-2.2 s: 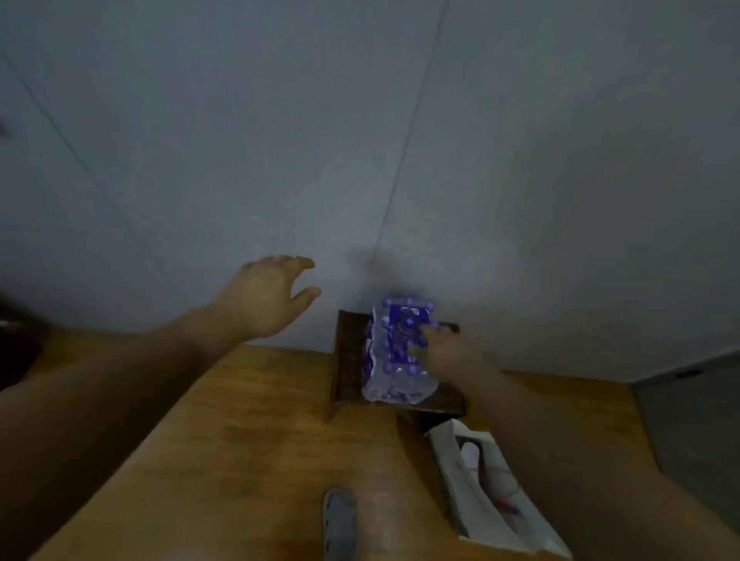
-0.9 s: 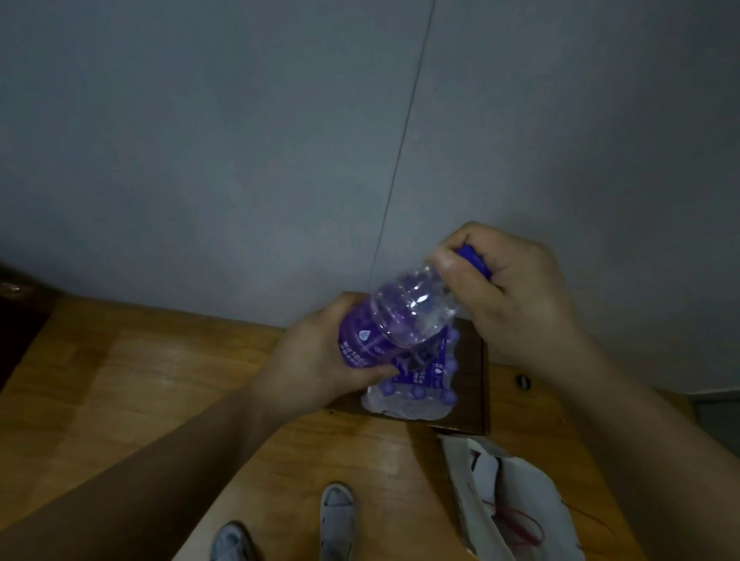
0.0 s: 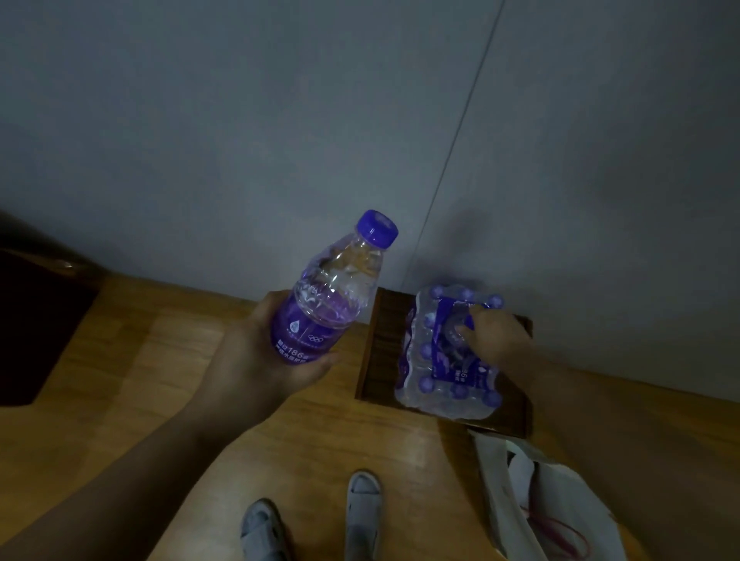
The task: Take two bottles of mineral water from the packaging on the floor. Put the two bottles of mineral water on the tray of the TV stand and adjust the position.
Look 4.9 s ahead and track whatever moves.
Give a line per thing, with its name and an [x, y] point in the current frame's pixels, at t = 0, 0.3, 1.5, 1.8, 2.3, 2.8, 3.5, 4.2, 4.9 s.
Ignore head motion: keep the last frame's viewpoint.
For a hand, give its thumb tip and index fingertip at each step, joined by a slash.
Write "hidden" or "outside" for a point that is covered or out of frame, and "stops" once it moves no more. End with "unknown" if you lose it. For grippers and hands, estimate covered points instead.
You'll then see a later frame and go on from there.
water bottle with purple label and cap: [324, 303] [307, 293] hidden hidden hidden hidden outside outside outside
water bottle with purple label and cap: hidden [469, 310] hidden hidden hidden hidden outside outside outside
left hand: [340, 368]/[319, 307] [328, 370]/[298, 294] unknown
right hand: [463, 325]/[472, 326] [477, 283]/[501, 291] unknown

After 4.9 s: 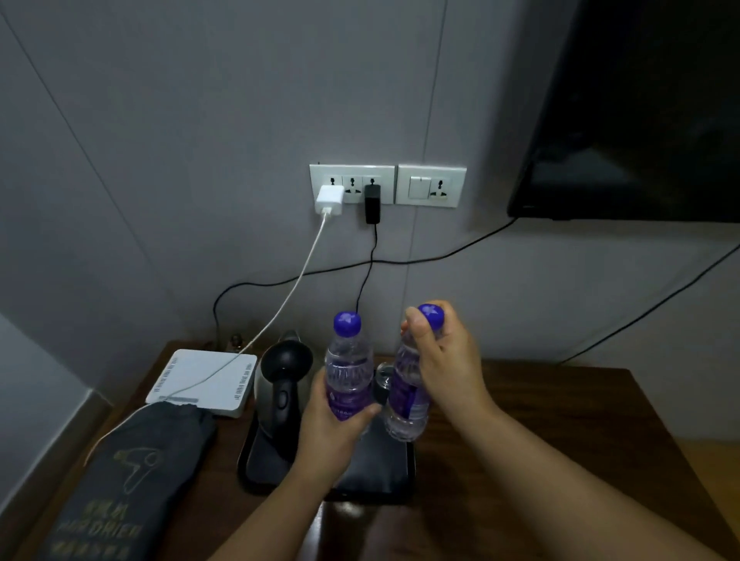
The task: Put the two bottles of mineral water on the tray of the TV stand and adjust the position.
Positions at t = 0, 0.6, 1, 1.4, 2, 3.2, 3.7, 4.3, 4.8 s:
water bottle with purple label and cap: [349, 379] [353, 397] [357, 393] [356, 391] [358, 393] [357, 396] [358, 394] stops
water bottle with purple label and cap: [412, 379] [393, 414] [392, 419] [394, 403] [393, 391] stops
left hand: [377, 412]/[349, 366] [372, 419]/[355, 396] [375, 415]/[359, 393] [372, 428]/[355, 396] [376, 433]/[358, 405] [372, 438]/[356, 399] [368, 439]/[359, 406] [366, 430]/[350, 408] [365, 428]/[353, 408]
right hand: [412, 307]/[411, 321] [389, 371]/[391, 373] [383, 377]/[386, 374] [394, 426]/[412, 389] [379, 432]/[395, 397] [385, 426]/[401, 394] [386, 425]/[399, 394] stops

